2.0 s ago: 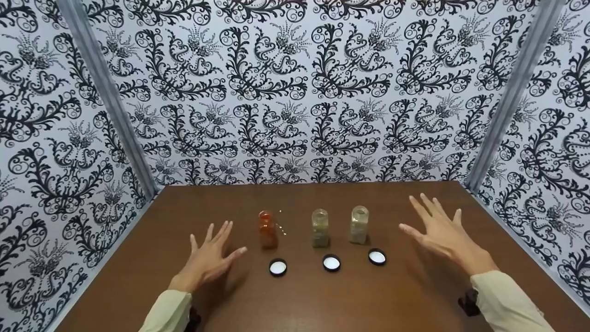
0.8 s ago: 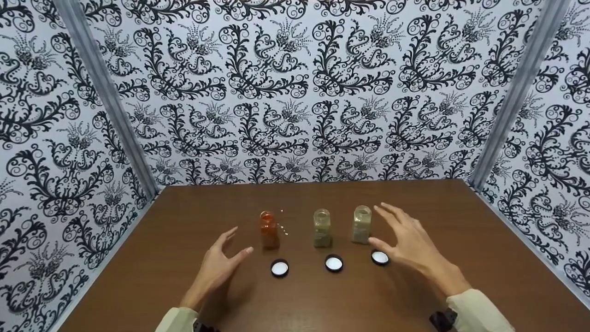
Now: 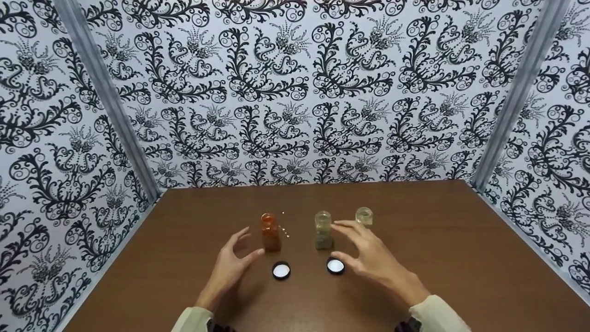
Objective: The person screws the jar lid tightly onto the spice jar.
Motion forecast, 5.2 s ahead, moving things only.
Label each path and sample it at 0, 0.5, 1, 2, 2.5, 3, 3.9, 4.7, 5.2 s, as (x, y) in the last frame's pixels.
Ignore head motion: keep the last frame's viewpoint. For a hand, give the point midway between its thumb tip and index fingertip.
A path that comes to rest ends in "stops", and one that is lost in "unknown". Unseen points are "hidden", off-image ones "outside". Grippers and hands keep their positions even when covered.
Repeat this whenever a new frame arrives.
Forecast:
black jar lid with white liner: (281, 270) (281, 270) (281, 270) (281, 270) (281, 270) (281, 271) (283, 263) (278, 246) (272, 237)
left hand: (257, 241) (259, 235) (266, 230) stops
right hand: (333, 242) (311, 250) (293, 258) (279, 269) (276, 273) (278, 275) (281, 266) (277, 250) (268, 240)

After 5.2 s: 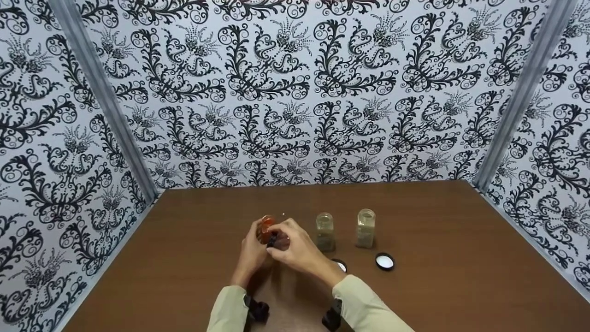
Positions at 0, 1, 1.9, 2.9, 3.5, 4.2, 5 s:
black jar lid with white liner: (274, 240) (267, 224) (269, 216) (268, 220) stops
right hand: (269, 243) (268, 227) (272, 220) (271, 225) (270, 224) (271, 225) (271, 220)

